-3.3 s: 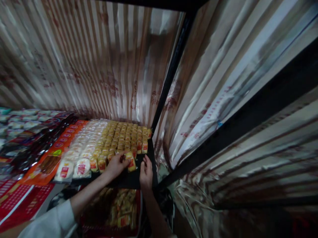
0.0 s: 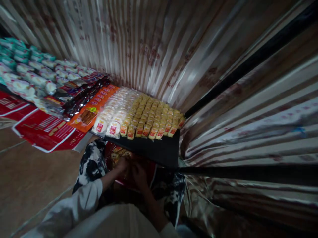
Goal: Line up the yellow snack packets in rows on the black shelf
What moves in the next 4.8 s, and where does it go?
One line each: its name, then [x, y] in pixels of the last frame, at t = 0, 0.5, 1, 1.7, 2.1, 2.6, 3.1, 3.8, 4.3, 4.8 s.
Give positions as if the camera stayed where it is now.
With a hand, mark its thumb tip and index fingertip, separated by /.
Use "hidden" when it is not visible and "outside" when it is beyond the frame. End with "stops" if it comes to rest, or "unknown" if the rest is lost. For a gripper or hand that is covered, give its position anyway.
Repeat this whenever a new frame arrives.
yellow snack packet with red label: hidden hidden hidden [134, 168] [142, 167] [155, 162] [173, 134] [190, 123] hidden hidden

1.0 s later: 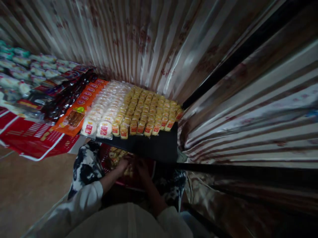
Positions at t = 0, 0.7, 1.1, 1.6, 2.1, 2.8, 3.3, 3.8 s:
yellow snack packet with red label: hidden [129, 170] [136, 170] [150, 164] [168, 131] [188, 114] hidden hidden
right hand: [135, 161]/[135, 161] [135, 174]/[134, 164] [143, 169]/[143, 161] [150, 163]/[148, 154] [170, 137]/[173, 129] [167, 136]/[171, 127] [166, 136]/[169, 127] [166, 136]/[168, 127]

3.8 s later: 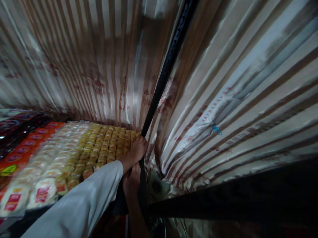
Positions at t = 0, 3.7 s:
left hand: [147, 145]/[147, 146] outside
right hand: [129, 171]/[131, 159] outside/[92, 230]

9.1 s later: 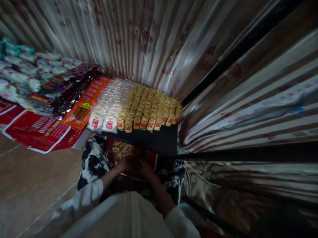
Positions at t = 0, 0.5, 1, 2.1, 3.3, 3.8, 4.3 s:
yellow snack packet with red label: hidden hidden hidden [146, 148] [182, 115] [180, 118] [178, 121]
right hand: [138, 165]/[134, 163] [126, 164]/[126, 160] [133, 159]/[131, 155] [151, 153]/[151, 146] [172, 132]/[181, 123] unknown

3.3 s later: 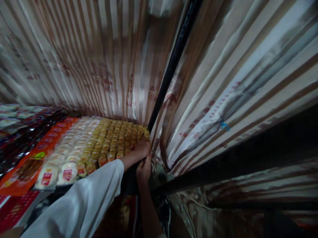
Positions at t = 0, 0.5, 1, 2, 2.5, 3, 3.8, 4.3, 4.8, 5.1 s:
yellow snack packet with red label: hidden hidden hidden hidden hidden [114, 216] [105, 211] [108, 210] [118, 195] [132, 174]

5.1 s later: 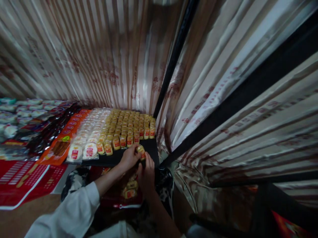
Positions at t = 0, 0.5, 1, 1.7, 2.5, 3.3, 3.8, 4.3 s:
yellow snack packet with red label: [141, 153] [146, 137] [147, 134] stops
yellow snack packet with red label: hidden hidden hidden hidden hidden hidden [122, 185] [123, 179]
left hand: [140, 153]/[140, 147] [146, 138]/[147, 134] [145, 141]/[146, 133] [141, 148]/[144, 141] [118, 188]/[123, 184] unknown
right hand: [142, 163]/[144, 152] [145, 149]/[148, 140] [143, 146]/[144, 139] [143, 148]/[142, 140] [125, 184]/[121, 183] unknown

